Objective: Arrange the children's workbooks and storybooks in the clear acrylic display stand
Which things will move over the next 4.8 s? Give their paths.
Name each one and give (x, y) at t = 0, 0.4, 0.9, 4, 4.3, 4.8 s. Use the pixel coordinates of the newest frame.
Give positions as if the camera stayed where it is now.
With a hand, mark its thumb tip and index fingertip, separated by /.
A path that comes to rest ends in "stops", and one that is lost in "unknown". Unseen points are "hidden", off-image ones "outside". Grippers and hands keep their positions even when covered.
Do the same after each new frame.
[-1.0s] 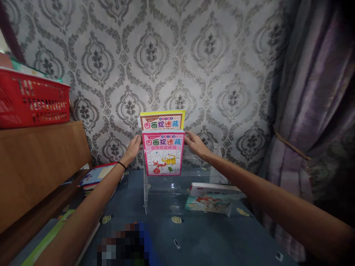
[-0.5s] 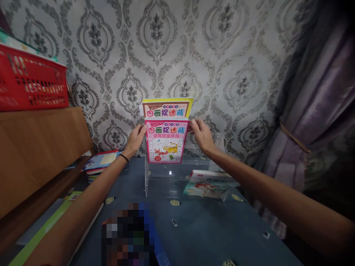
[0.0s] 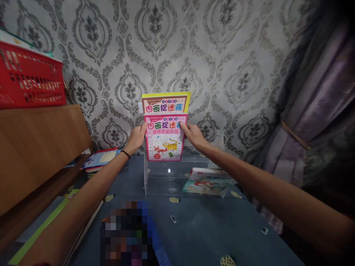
left hand: (146, 122)/(144, 135) (148, 125)/(145, 131) (150, 115)/(153, 119) (108, 139)/(109, 144) (107, 160)/(105, 159) (122, 162)/(118, 159)
right hand: (178, 122)/(176, 131) (178, 121)/(178, 133) (180, 120)/(183, 125) (146, 216)/(139, 214) (138, 221)/(134, 221) (142, 214)/(139, 217)

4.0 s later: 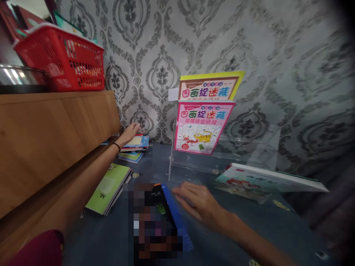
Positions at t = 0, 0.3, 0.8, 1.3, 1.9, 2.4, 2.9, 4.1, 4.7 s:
light blue Andersen fairy tale book: (135, 142) (135, 142) (135, 142) (132, 142) (134, 129) (132, 144) stops
left hand: (139, 124)/(139, 129) (136, 143)/(134, 142) (149, 147)/(144, 145) (146, 147)/(143, 147) (136, 126)/(133, 130) (144, 155)/(145, 147) (152, 213)/(151, 189) (147, 199)/(150, 191) (238, 180)/(231, 167)
right hand: (178, 198)/(170, 195) (165, 201)/(160, 200) (169, 196)/(165, 198) (169, 196)/(165, 198) (170, 195)/(165, 198) (168, 196)/(165, 198) (165, 213)/(160, 209) (162, 248)/(163, 217) (318, 191)/(321, 181)

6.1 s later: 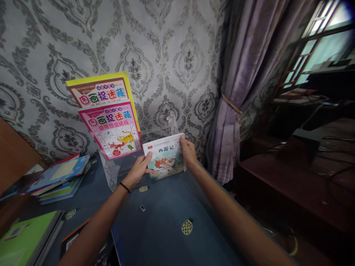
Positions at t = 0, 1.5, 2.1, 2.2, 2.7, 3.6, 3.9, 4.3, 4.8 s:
white and green Journey to the West storybook: (165, 157) (162, 153) (154, 144) (154, 144) (161, 153) (171, 94) (159, 100) (157, 109) (156, 114)
left hand: (153, 152)/(158, 156) (148, 147)/(153, 150) (131, 135)/(140, 135) (130, 134)/(142, 134) (155, 150)/(152, 149) (154, 90)/(153, 85) (144, 94)/(143, 84) (141, 106)/(143, 97) (136, 101)/(137, 85)
right hand: (181, 136)/(178, 146) (179, 137)/(172, 145) (171, 148)/(166, 154) (171, 147)/(165, 153) (177, 155)/(167, 160) (185, 102)/(180, 106) (174, 103)/(170, 104) (171, 111)/(167, 110) (169, 111)/(167, 112)

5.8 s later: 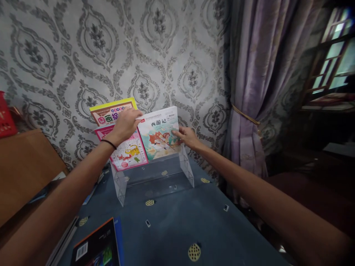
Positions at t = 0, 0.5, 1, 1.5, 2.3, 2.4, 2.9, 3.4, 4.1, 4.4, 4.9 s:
white and green Journey to the West storybook: (160, 134) (162, 137) (162, 138) (163, 137) (167, 137) stops
light blue Andersen fairy tale book: (67, 186) (67, 186) (67, 186) (67, 186) (67, 186) (67, 186) (67, 186) (70, 180) (65, 186) (58, 196) (37, 227)
left hand: (140, 118)/(142, 119) (127, 113)/(133, 112) (133, 125)/(135, 119) (138, 127)/(141, 118) (154, 172)/(160, 167) (165, 210)/(173, 204) (130, 218)/(136, 208) (90, 184)/(92, 179) (78, 191)/(85, 188) (73, 205)/(83, 196) (62, 239)/(76, 225)
right hand: (170, 131)/(170, 132) (174, 128)/(175, 130) (174, 129)/(175, 133) (175, 131)/(174, 134) (184, 134)/(186, 133) (180, 143)/(181, 144) (118, 243)/(117, 255) (128, 242)/(127, 242) (124, 226)/(126, 235) (106, 213)/(108, 213) (100, 197)/(100, 192)

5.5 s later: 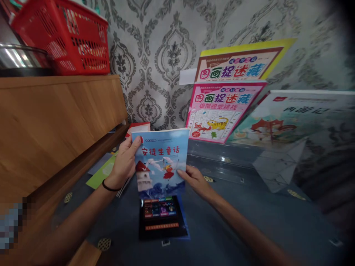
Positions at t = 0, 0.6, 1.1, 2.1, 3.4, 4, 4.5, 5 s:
light blue Andersen fairy tale book: (161, 160) (175, 209) (175, 209) (163, 216) (163, 214) (165, 213) (163, 217) (174, 213)
black book with orange edge: (161, 211) (161, 211) (161, 211) (148, 184) (158, 181) stops
left hand: (141, 135)/(145, 136) (153, 178)/(156, 171) (155, 192)/(155, 176) (161, 190)/(175, 180) (141, 201)/(143, 190) (149, 197)/(143, 192) (157, 192)/(150, 199) (159, 228)/(163, 224)
right hand: (177, 170)/(170, 169) (188, 201)/(194, 210) (156, 185)/(153, 173) (196, 212)/(195, 210) (160, 237)/(159, 208) outside/(148, 256) unknown

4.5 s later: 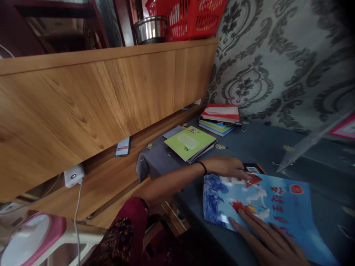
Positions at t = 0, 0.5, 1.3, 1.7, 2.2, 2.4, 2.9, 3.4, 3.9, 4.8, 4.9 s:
light blue Andersen fairy tale book: (261, 207) (284, 214) (271, 221) (268, 226) (268, 225) (269, 225) (269, 224) (266, 219) (285, 207) (328, 173) (337, 174)
left hand: (258, 180)/(239, 182) (256, 213)/(260, 213) (249, 226)/(249, 225) (292, 248)/(294, 215) (235, 196)/(240, 175) (234, 194)/(240, 175) (241, 207)/(243, 187) (244, 237)/(254, 218) (270, 206)/(248, 202) (294, 146)/(260, 157) (300, 143)/(262, 157)

